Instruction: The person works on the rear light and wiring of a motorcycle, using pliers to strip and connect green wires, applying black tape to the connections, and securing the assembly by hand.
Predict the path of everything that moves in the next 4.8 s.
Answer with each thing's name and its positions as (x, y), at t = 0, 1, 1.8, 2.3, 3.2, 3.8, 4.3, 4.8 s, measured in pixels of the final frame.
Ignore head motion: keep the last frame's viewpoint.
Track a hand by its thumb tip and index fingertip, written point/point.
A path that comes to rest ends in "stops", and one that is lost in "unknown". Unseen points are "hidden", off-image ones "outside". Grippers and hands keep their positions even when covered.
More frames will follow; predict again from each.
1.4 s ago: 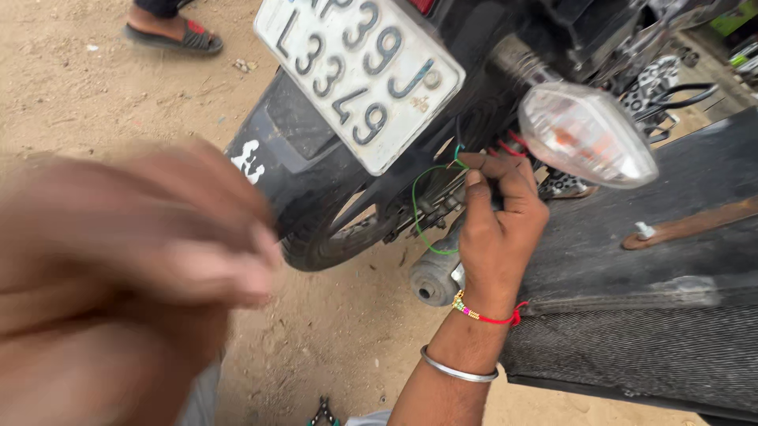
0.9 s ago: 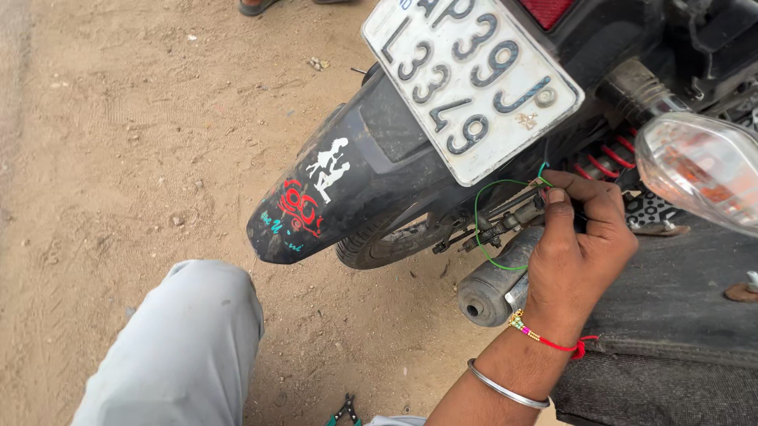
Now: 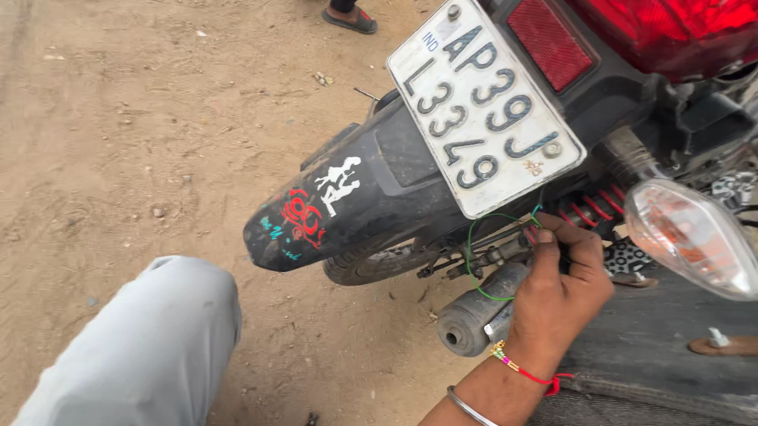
green wire: (483, 218) (479, 216) (522, 219) (520, 214) (517, 216) (515, 208) (518, 207) (516, 214)
left hand: (526, 228)/(525, 225) (517, 229)/(522, 229) (495, 262)/(509, 232) (515, 226)/(510, 224) (498, 222)/(492, 205) (486, 219)/(491, 221) (497, 214)/(495, 205) (481, 208)/(477, 218)
right hand: (538, 234)/(534, 222) (523, 230)/(520, 220) (540, 229)/(533, 218) (545, 232)/(538, 217) (541, 235)/(536, 218) (548, 249)/(547, 219) (561, 247)/(561, 217) (552, 253)/(548, 225)

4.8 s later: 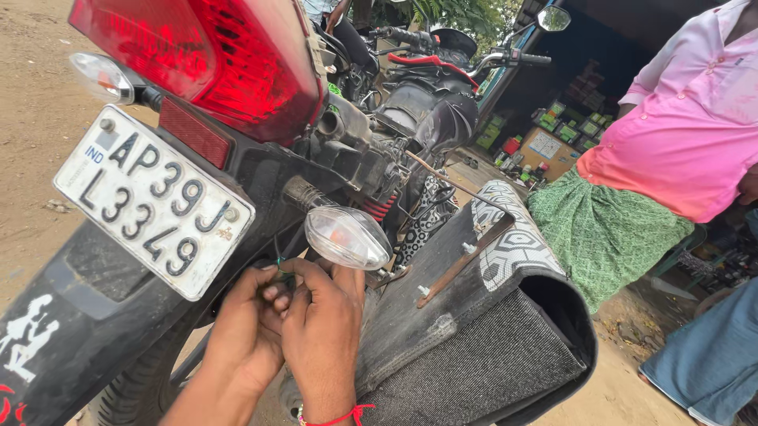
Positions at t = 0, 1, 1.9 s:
left hand: (264, 270)/(265, 279) (274, 280)/(276, 282) (283, 282)/(281, 277)

